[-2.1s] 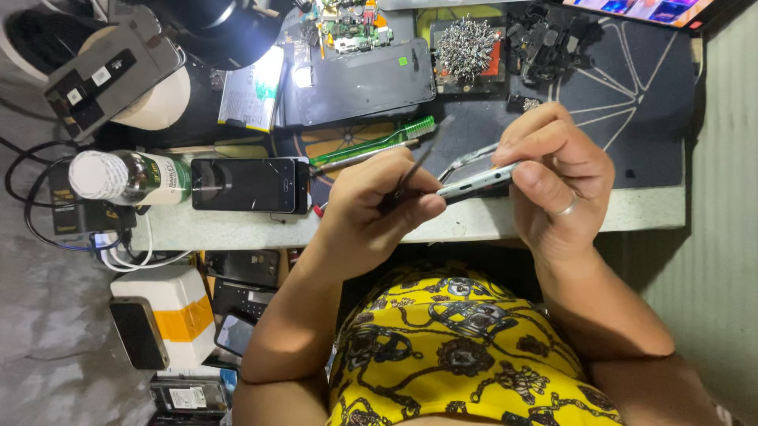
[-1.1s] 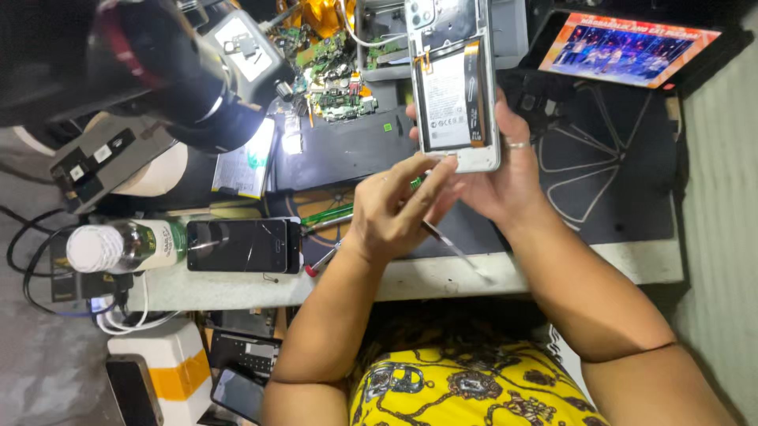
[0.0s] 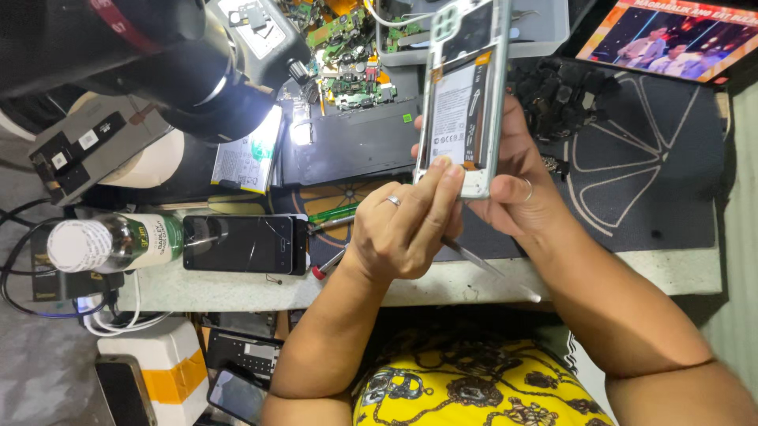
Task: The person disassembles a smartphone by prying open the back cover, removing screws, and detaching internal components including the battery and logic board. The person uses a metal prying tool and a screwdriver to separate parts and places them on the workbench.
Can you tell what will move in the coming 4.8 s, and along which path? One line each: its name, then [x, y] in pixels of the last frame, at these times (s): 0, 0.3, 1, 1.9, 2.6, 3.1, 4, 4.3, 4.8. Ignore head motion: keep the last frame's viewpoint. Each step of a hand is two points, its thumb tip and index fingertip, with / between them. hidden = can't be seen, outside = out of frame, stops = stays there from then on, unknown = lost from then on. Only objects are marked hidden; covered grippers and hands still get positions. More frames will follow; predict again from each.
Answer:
smartphone body with battery: [464, 97] [488, 89] [490, 90] [478, 94] [469, 141] [435, 176] [439, 180] [448, 182] [482, 191]
silver phone midframe: [464, 95] [488, 87] [489, 87] [478, 92] [469, 136] [434, 172] [437, 177] [446, 178] [482, 190]
flat metal prying tool: [480, 263] [482, 263] [488, 264] [471, 256] [367, 241] [304, 163] [295, 153] [315, 151] [335, 145]
black flex cable with small green board: [476, 109] [492, 103] [496, 104] [483, 116] [492, 165] [467, 195] [467, 201] [477, 198] [512, 205]
left hand: [450, 190]/[454, 165] [447, 187]/[450, 160] [444, 192]/[446, 166] [466, 206]/[476, 177] [422, 172]/[393, 149] [391, 160]/[364, 127] [382, 150]/[360, 137] [389, 156]/[367, 142] [414, 170]/[408, 149]
right hand: [497, 187]/[471, 97] [469, 194]/[501, 95] [464, 197]/[510, 100] [494, 206]/[490, 93] [549, 113]/[440, 135] [492, 142]/[414, 169] [489, 162]/[427, 180] [499, 148]/[436, 184] [532, 145]/[453, 191]

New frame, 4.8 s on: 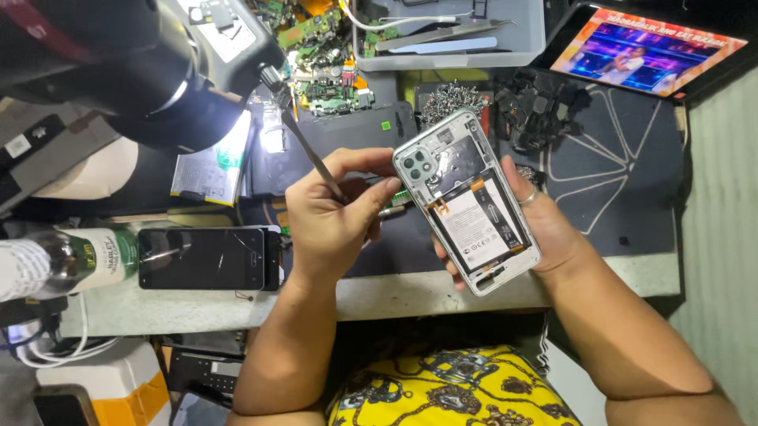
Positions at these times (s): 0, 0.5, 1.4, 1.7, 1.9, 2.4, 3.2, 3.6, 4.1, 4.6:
smartphone body with battery: [465, 202] [465, 205] [496, 178] [496, 177] [488, 177] [452, 207] [419, 307] [422, 309] [422, 309] [420, 315]
silver phone midframe: [465, 201] [464, 202] [496, 176] [495, 175] [488, 175] [451, 204] [419, 305] [420, 308] [421, 307] [418, 313]
flat metal prying tool: [310, 154] [348, 148] [372, 133] [343, 150] stops
red-capped precision screwdriver: [312, 283] [312, 283] [312, 283] [312, 283] [340, 240] [341, 263] [327, 234] [352, 222] [361, 215] [361, 215]
black flex cable with small green board: [496, 217] [493, 218] [517, 199] [511, 199] [506, 199] [477, 221] [439, 309] [438, 313] [438, 311] [439, 318]
left hand: [397, 183]/[390, 160] [378, 166]/[350, 132] [339, 167]/[348, 152] [344, 238]/[351, 216] [313, 257]/[323, 238] [313, 286]/[327, 263] [338, 252]/[293, 213] [365, 239]/[341, 212] [371, 230]/[358, 202] [374, 222]/[366, 196]
right hand: [515, 156]/[435, 202] [512, 159]/[431, 202] [555, 145]/[459, 178] [549, 146]/[459, 184] [541, 148]/[455, 186] [494, 170]/[421, 208] [439, 264]/[388, 307] stops

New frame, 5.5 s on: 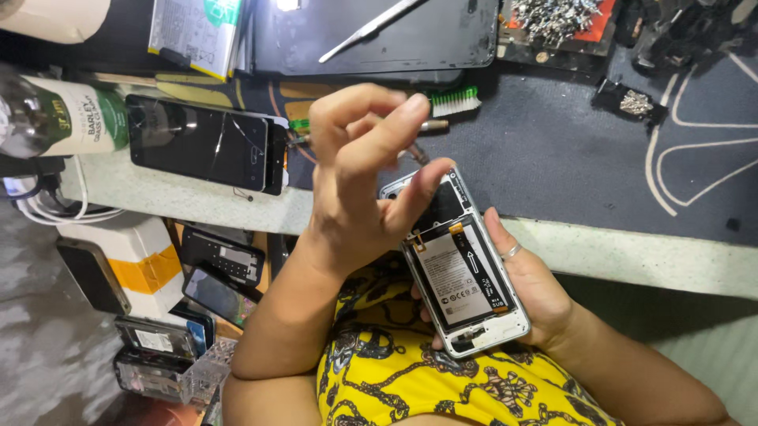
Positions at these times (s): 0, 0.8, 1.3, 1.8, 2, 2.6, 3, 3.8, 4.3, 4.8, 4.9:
smartphone body with battery: [454, 260] [455, 261] [539, 202] [578, 89] [549, 88] [552, 90] [549, 94] [547, 109] [514, 128] [519, 134] [517, 135]
silver phone midframe: [452, 258] [454, 259] [539, 198] [580, 84] [550, 82] [554, 84] [550, 88] [548, 103] [514, 123] [518, 128] [516, 129]
red-capped precision screwdriver: [415, 151] [380, 143] [298, 171] [368, 165] [365, 158] [375, 161] [384, 166] [381, 184] [392, 172] stops
black flex cable with small green board: [476, 267] [476, 269] [554, 234] [598, 147] [574, 140] [578, 128] [577, 135] [576, 142] [545, 161] stops
left hand: [437, 160]/[407, 110] [423, 159]/[351, 89] [328, 170]/[190, 157] [386, 170]/[236, 156] [386, 163]/[241, 143] [397, 165]/[260, 151] [407, 172]/[311, 158] [373, 194]/[368, 191] [400, 58]/[402, 6] [447, 51]/outside [439, 56]/[406, 4]
right hand: [495, 210]/[417, 248] [495, 209]/[417, 245] [622, 161]/[481, 171] outside/[501, 49] [736, 18]/[482, 49] [709, 34]/[492, 64] [698, 37]/[490, 66] [677, 44]/[489, 81] [634, 73]/[460, 109] [629, 88]/[476, 111] [617, 99]/[478, 120]

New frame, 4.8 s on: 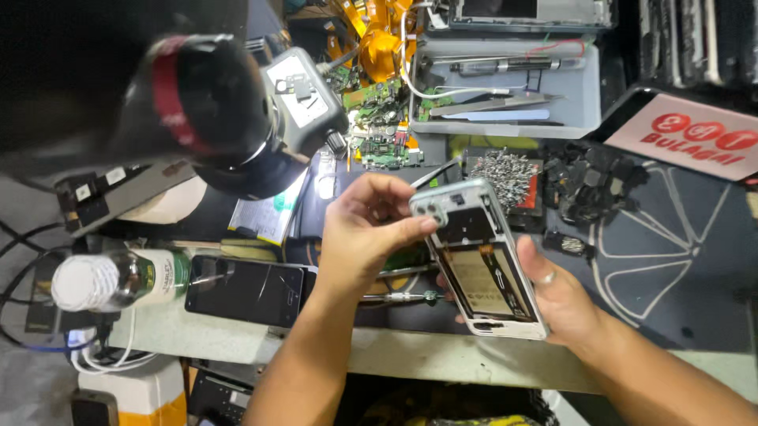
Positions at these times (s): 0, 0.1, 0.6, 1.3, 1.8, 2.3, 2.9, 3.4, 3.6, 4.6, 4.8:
smartphone body with battery: [480, 260] [479, 261] [484, 270] [487, 280] [487, 266] [480, 270] [483, 255] [482, 242] [476, 239] [567, 189] [572, 192]
silver phone midframe: [478, 257] [477, 258] [483, 267] [485, 277] [487, 262] [479, 268] [482, 252] [481, 239] [475, 236] [568, 186] [573, 189]
black flex cable with small green board: [502, 282] [502, 279] [511, 290] [513, 299] [515, 288] [507, 291] [492, 311] [478, 328] [471, 320] [433, 170] [419, 162]
left hand: [432, 217]/[415, 189] [427, 219]/[407, 195] [434, 236]/[409, 215] [435, 240]/[413, 216] [439, 235]/[419, 216] [430, 233]/[411, 216] [431, 215]/[422, 187] [446, 238]/[425, 210] [475, 381]/[488, 356] [411, 197]/[420, 176] [405, 215]/[421, 182]
right hand: [533, 234]/[453, 248] [530, 240]/[455, 254] [542, 258]/[459, 263] [540, 267]/[461, 260] [543, 246]/[461, 251] [537, 261]/[460, 260] [526, 212]/[449, 241] [525, 212]/[445, 233] [525, 212]/[446, 234] [637, 172]/[517, 174] [644, 177]/[523, 176]

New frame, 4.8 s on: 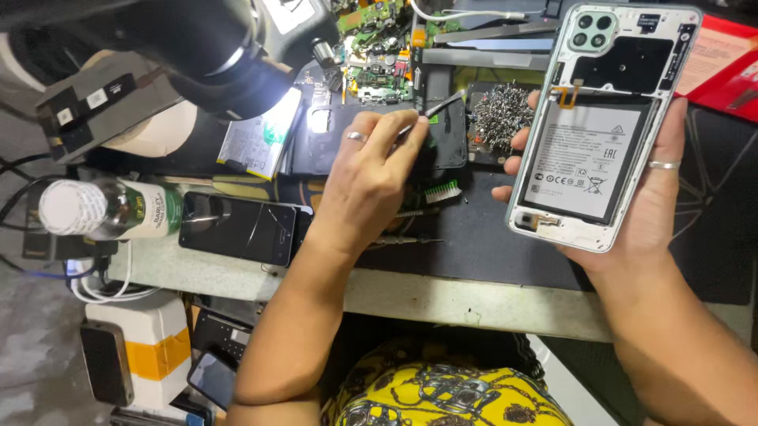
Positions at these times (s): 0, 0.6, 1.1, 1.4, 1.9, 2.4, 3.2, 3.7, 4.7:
smartphone body with battery: [602, 128] [624, 124] [611, 135] [586, 140] [581, 155] [558, 159] [538, 154] [526, 166] [498, 165]
silver phone midframe: [603, 124] [626, 122] [612, 133] [587, 139] [583, 153] [559, 157] [539, 152] [527, 164] [498, 163]
left hand: [406, 158]/[424, 118] [365, 155]/[381, 134] [439, 179]/[426, 155] [506, 211]/[489, 159] [492, 206]/[489, 162] [483, 197]/[483, 161] [472, 197]/[473, 163] [508, 241]/[484, 188] [487, 224]/[477, 211]
right hand: [696, 105]/[544, 111] [732, 118]/[574, 114] [716, 103]/[548, 107] [671, 134]/[532, 114] [661, 148]/[534, 136] [633, 144]/[517, 131] [591, 167]/[515, 133] [550, 189]/[528, 128] [488, 209]/[522, 140]

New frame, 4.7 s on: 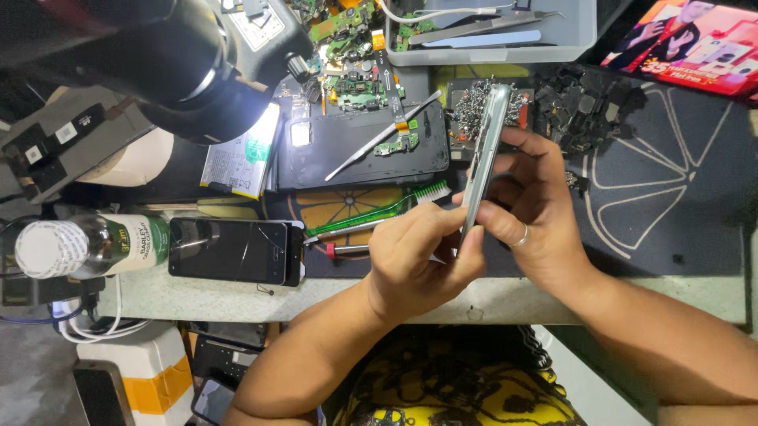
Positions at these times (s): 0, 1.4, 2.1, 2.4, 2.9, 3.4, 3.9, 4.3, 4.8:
smartphone body with battery: [483, 166] [609, 97] [547, 128] [520, 143] [495, 165] [493, 170] [535, 149] [504, 166] [498, 167]
silver phone midframe: [483, 163] [422, 236] [485, 268] [474, 271] stops
left hand: [477, 227]/[466, 215] [390, 248]/[386, 256] [457, 252]/[453, 235] [461, 228]/[455, 205] [486, 246]/[477, 201] [452, 219]/[450, 207] [366, 183]/[351, 179] [364, 268]/[374, 250] [355, 251]/[361, 233]
right hand: [478, 210]/[505, 138] [683, 88]/[573, 61] [606, 102]/[511, 94] [581, 123]/[483, 121] [552, 147]/[480, 145] [545, 145]/[464, 148] [551, 147]/[517, 160] [539, 138]/[484, 140] [532, 142]/[486, 141]

